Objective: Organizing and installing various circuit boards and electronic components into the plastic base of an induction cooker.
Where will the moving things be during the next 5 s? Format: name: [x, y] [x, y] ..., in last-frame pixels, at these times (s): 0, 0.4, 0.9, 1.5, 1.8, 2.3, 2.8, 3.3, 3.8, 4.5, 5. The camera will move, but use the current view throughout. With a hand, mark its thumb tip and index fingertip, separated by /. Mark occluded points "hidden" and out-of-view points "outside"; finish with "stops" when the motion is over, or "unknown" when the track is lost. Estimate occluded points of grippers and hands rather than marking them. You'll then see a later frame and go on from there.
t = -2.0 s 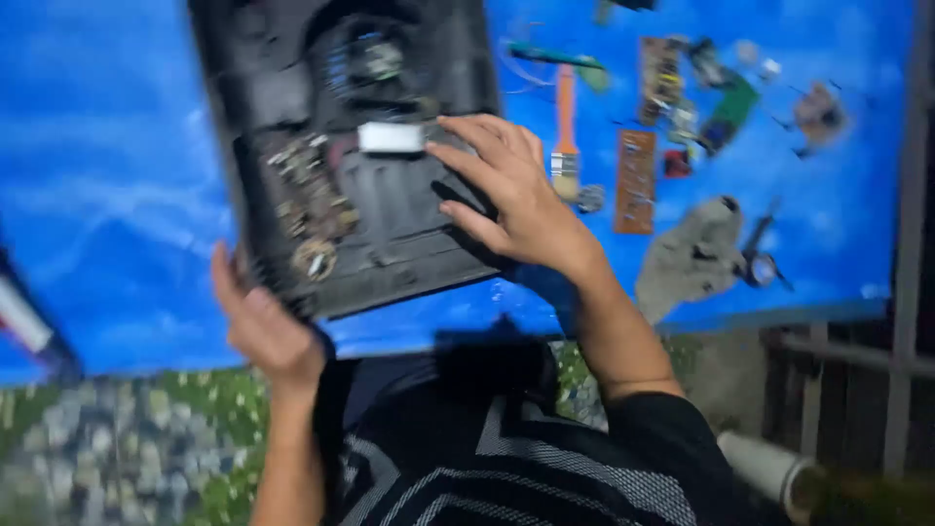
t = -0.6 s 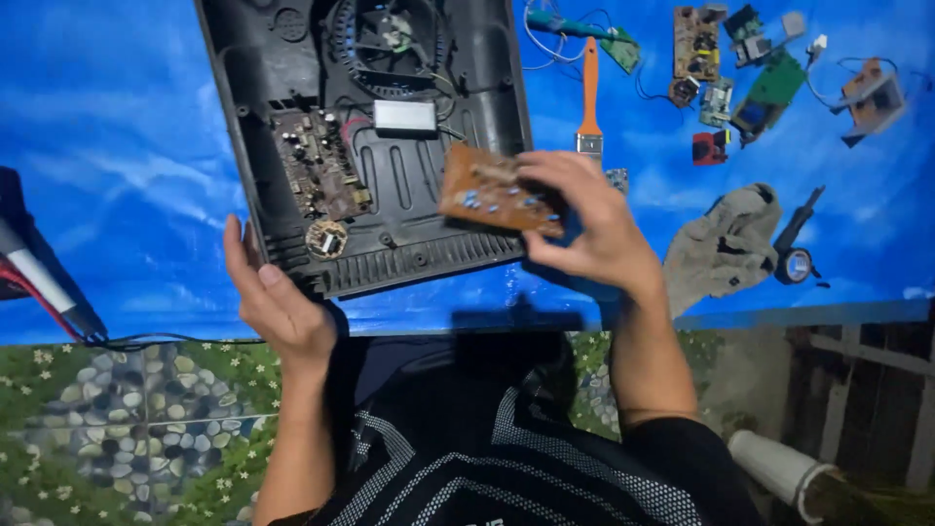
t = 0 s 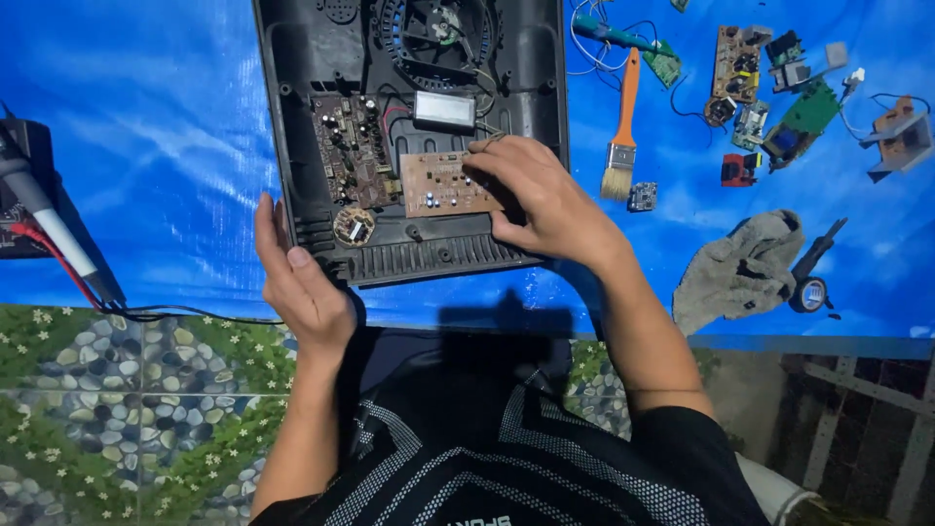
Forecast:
orange-brown rectangular circuit board: [460, 183] [460, 177] [455, 180] [459, 177] stops
right hand: [493, 208]/[467, 155] [489, 201]/[461, 152] [493, 197]/[462, 149] [469, 148]/[462, 88] [465, 126]/[456, 98] [461, 127]/[443, 103] [462, 153]/[452, 111] [472, 186]/[463, 154] stops

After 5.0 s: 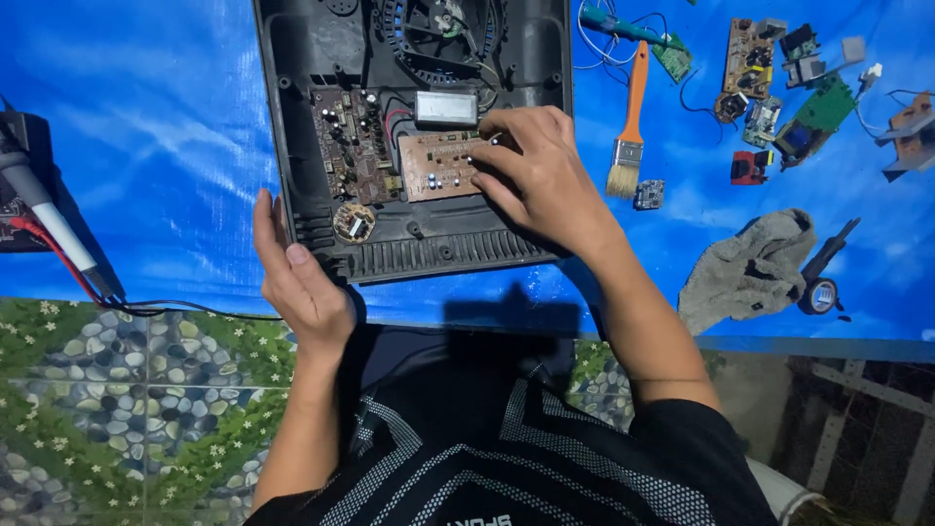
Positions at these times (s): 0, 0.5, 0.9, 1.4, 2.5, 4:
thin fan cable with connector: [491, 91] [493, 110] [494, 118] stops
right hand: [476, 174]/[466, 151] [501, 131]/[501, 97] [514, 165]/[511, 111] [512, 201]/[506, 122] [511, 200]/[510, 120] [504, 155]/[508, 98]

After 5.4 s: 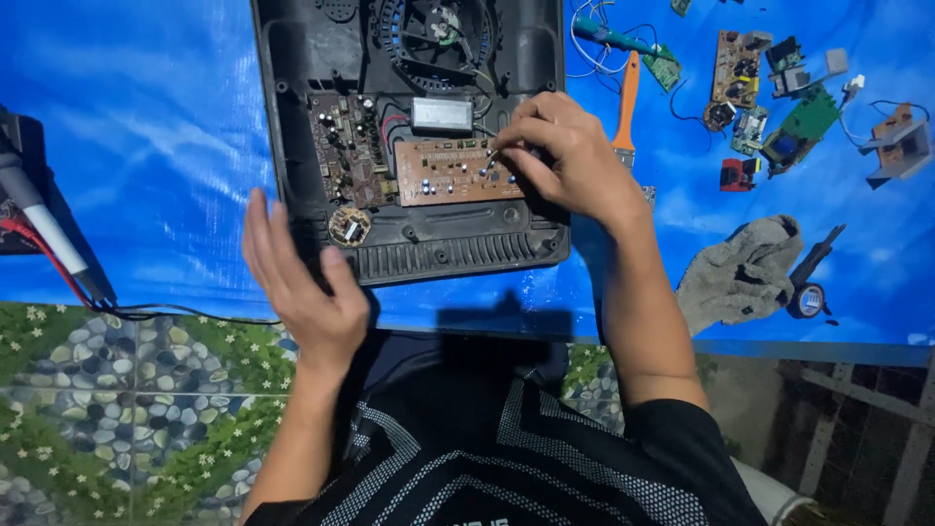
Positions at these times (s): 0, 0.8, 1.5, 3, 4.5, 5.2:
thin fan cable with connector: [485, 126] [483, 123] [482, 103] [480, 97] [391, 93] [385, 87]
left hand: [333, 246]/[278, 204] [481, 234]/[451, 173] [471, 229]/[449, 174] [475, 229]/[451, 172] [467, 205]/[391, 146] [454, 179]/[373, 134]
right hand: [509, 153]/[502, 145] [510, 141]/[499, 126] [510, 128]/[496, 115] [512, 128]/[494, 114] [391, 102]/[386, 92] [392, 93]/[388, 88]

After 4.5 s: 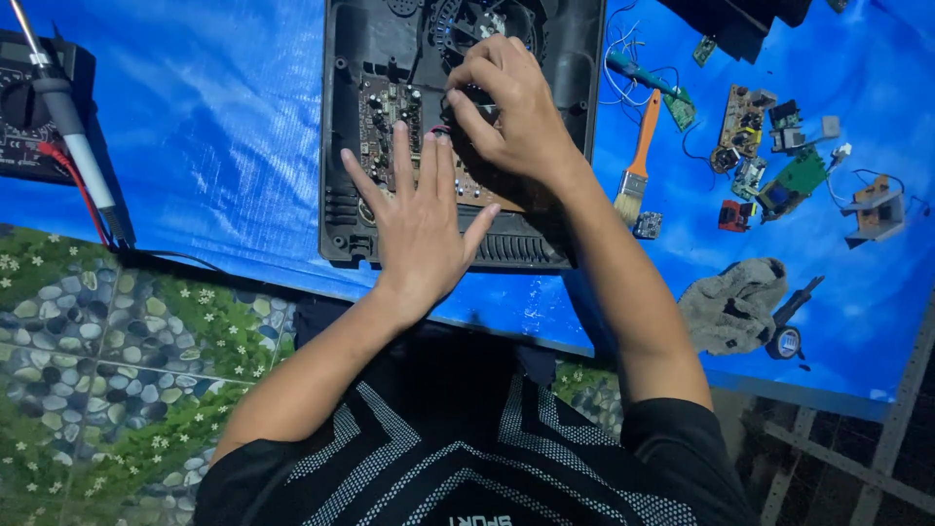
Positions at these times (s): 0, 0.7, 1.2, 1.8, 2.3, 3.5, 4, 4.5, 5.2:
thin fan cable with connector: [454, 91] [448, 86] [442, 84] [453, 69] [449, 62] [447, 58] stops
left hand: [498, 206]/[439, 141] [495, 177]/[430, 124] [432, 107]/[423, 102] [433, 78]/[424, 85] [427, 65]/[418, 64] [433, 62]/[420, 70] [432, 62]/[419, 70] [430, 61]/[420, 70] [422, 64]/[423, 71]
right hand: [457, 97]/[455, 87] [458, 90]/[455, 85] [459, 91]/[452, 80] [475, 83]/[468, 43] [495, 82]/[470, 59] [471, 67]/[465, 53] stops

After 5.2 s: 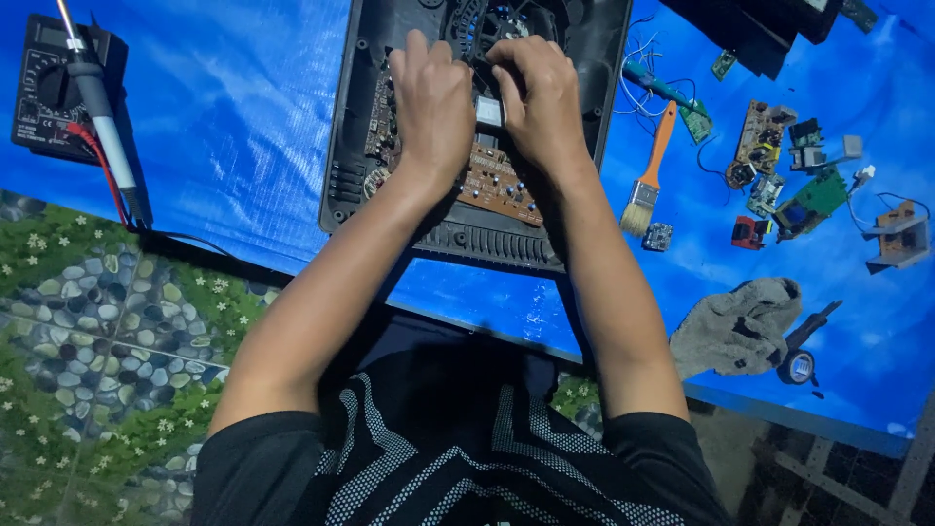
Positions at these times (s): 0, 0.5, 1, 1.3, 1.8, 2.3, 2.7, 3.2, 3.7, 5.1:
right hand: [500, 72]/[494, 58] [497, 70]/[492, 55] [500, 69]/[493, 53] [500, 78]/[492, 64] [481, 65]/[478, 57] [485, 68]/[482, 57] [487, 71]/[484, 46] [491, 74]/[489, 48] [491, 74]/[486, 49] [491, 82]/[485, 61]

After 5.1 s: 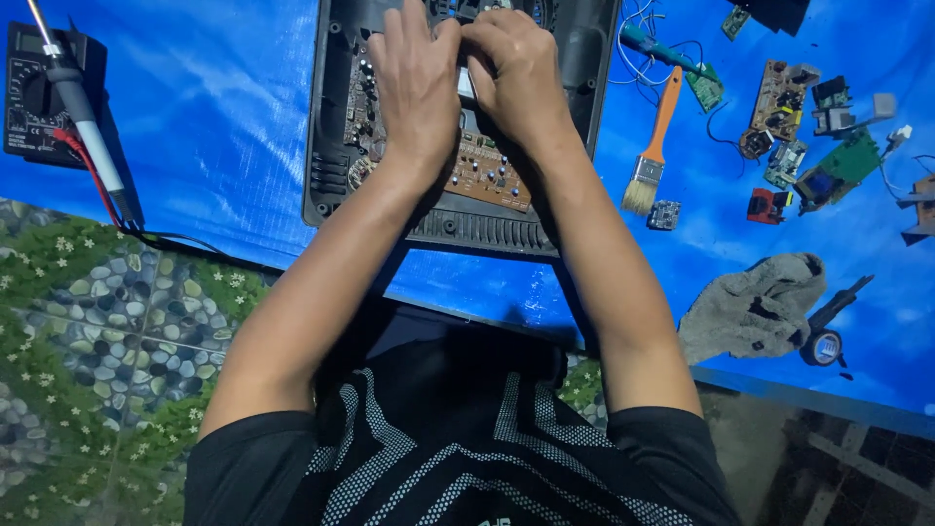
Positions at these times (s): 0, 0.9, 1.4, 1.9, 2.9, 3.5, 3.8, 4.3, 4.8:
thin fan cable with connector: [462, 29] [464, 26] [462, 25] [459, 26] hidden hidden hidden [448, 33] [447, 41]
left hand: [444, 43]/[447, 40] [449, 44]/[445, 42] [447, 42]/[447, 35] [452, 46]/[450, 26] [450, 54]/[452, 32] [449, 50]/[453, 25] [446, 50]/[446, 26] [439, 50]/[429, 33] [440, 84]/[430, 49]
right hand: [473, 56]/[463, 33] [471, 53]/[464, 34] [470, 55]/[462, 39] [471, 57]/[461, 30] [467, 46]/[462, 28] [462, 40]/[460, 17] [467, 45]/[460, 20] [459, 52]/[455, 39] [461, 58]/[456, 45]

